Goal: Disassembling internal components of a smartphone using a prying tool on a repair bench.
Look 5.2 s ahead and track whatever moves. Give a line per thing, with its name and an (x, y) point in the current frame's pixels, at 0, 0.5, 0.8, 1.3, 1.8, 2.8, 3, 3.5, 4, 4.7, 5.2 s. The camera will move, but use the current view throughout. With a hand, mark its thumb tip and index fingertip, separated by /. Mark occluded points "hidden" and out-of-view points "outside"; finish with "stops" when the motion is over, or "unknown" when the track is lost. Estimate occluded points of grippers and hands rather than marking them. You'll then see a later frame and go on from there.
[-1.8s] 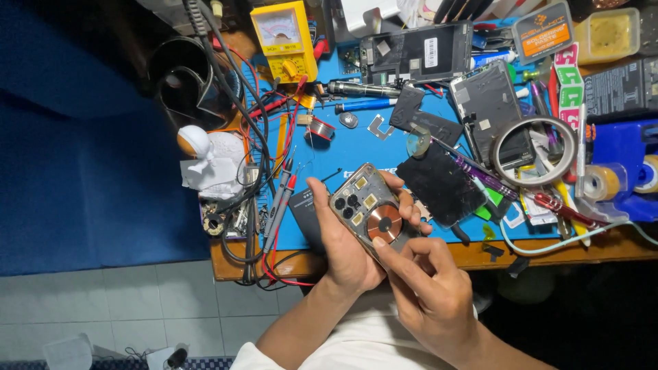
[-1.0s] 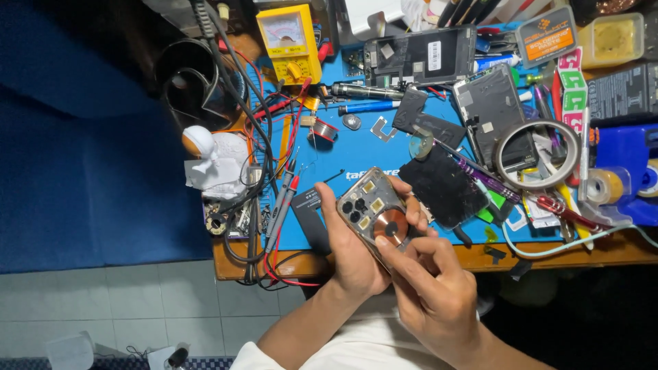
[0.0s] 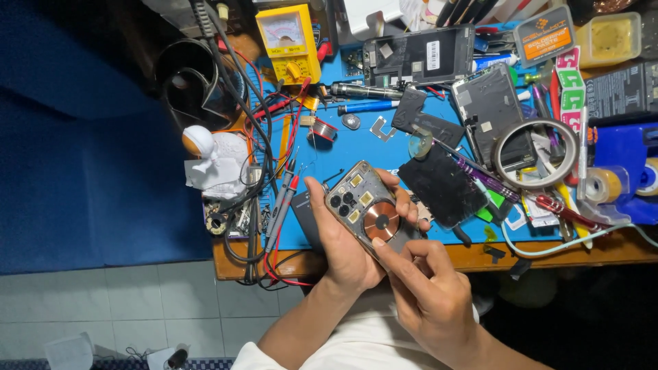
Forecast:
opened smartphone with copper charging coil: (379, 220) (368, 213) (368, 212) (368, 212) (363, 209) (379, 223) (384, 226) (381, 226) (375, 220) (377, 222) (373, 219)
thin metal prying tool: hidden (392, 273) (384, 259) (386, 257) (388, 261) hidden hidden hidden hidden hidden hidden
left hand: (307, 180)/(393, 188) (295, 192)/(368, 176) (297, 202)/(369, 177) (298, 216)/(364, 177) (294, 208)/(357, 174) (320, 185)/(383, 163) (324, 190)/(387, 167) (320, 184)/(384, 167) (318, 183)/(378, 164) (321, 185)/(379, 166) (318, 185)/(373, 164)
right hand: (396, 267)/(383, 242) (380, 274)/(385, 257) (388, 271)/(384, 253) (391, 271)/(389, 255) (397, 272)/(388, 256) (390, 265)/(377, 242) (384, 265)/(371, 240) (386, 266)/(371, 240) (387, 267)/(372, 241) (382, 260)/(368, 237) (382, 263)/(366, 239)

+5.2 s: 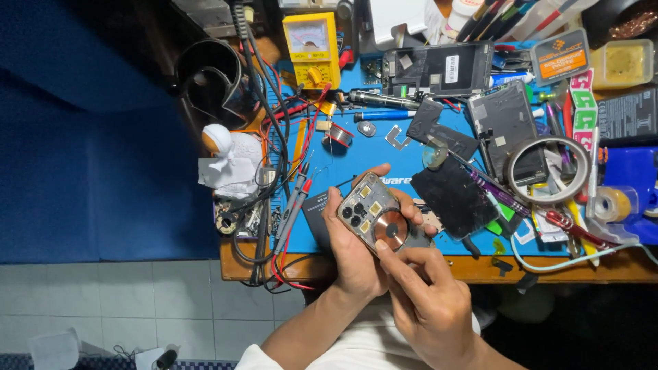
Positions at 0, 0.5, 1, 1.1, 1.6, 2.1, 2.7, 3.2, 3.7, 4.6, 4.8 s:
thin metal prying tool: hidden hidden hidden hidden hidden hidden hidden hidden (396, 273) (377, 264) (374, 262)
left hand: (335, 191)/(390, 173) (337, 192)/(389, 174) (340, 195)/(395, 175) (334, 192)/(388, 172) (339, 195)/(394, 177) (342, 199)/(397, 178) (343, 199)/(396, 179) (347, 202)/(398, 182) (348, 201)/(391, 175) (344, 208)/(378, 185) (347, 206)/(378, 186)
right hand: (394, 271)/(381, 246) (390, 265)/(379, 240) (391, 265)/(379, 242) (392, 269)/(380, 246) (389, 267)/(377, 244) (385, 265)/(376, 240) (396, 270)/(380, 242) (394, 266)/(380, 240) (385, 274)/(384, 250) (391, 283)/(382, 261) (391, 281)/(379, 261)

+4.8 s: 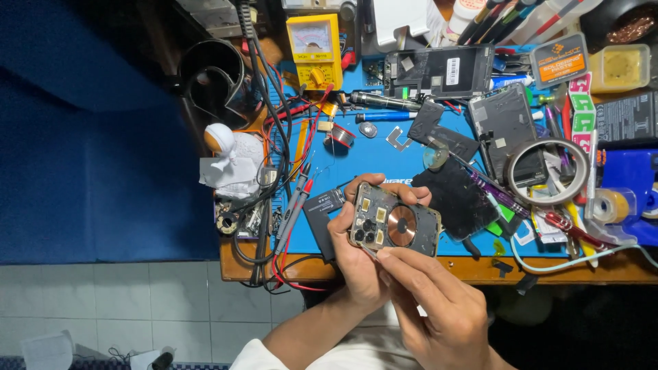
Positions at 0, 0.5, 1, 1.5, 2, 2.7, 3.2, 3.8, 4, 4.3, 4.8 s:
opened smartphone with copper charging coil: (397, 223) (406, 218) (410, 217) (398, 210) (403, 213) (399, 209) (401, 213) (396, 215) (397, 216) (399, 216) (405, 219)
thin metal prying tool: (376, 260) (389, 262) (404, 273) (397, 274) (397, 277) (401, 281) (399, 280) (401, 279) (401, 279) (402, 280) (412, 276)
left hand: (350, 204)/(381, 184) (366, 210)/(385, 184) (366, 217)/(387, 187) (356, 213)/(369, 184) (369, 215)/(385, 190) (360, 216)/(369, 186) (364, 220)/(376, 193) (365, 217)/(375, 190) stops
right hand: (394, 280)/(382, 259) (407, 289)/(392, 254) (408, 280)/(404, 265) (399, 284)/(397, 264) (404, 288)/(390, 266) (397, 295)/(389, 257) (407, 297)/(392, 264) (408, 293)/(396, 261) (410, 291)/(395, 261) (414, 293)/(397, 260) (424, 283)/(400, 255)

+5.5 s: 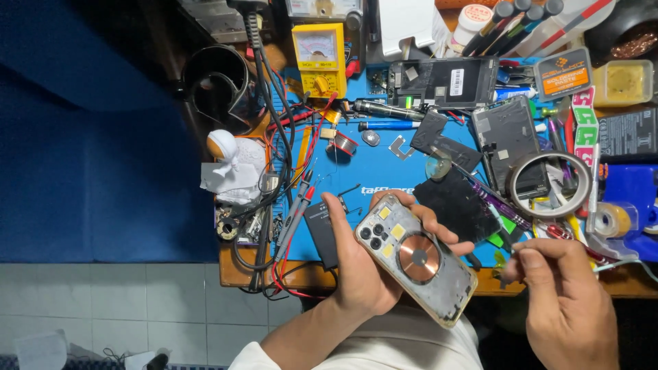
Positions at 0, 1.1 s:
opened smartphone with copper charging coil: (416, 260) (352, 254)
thin metal prying tool: (508, 239) (448, 239)
left hand: (326, 196)/(408, 204) (289, 177)/(367, 205)
right hand: (528, 253)/(517, 250) (459, 244)/(458, 245)

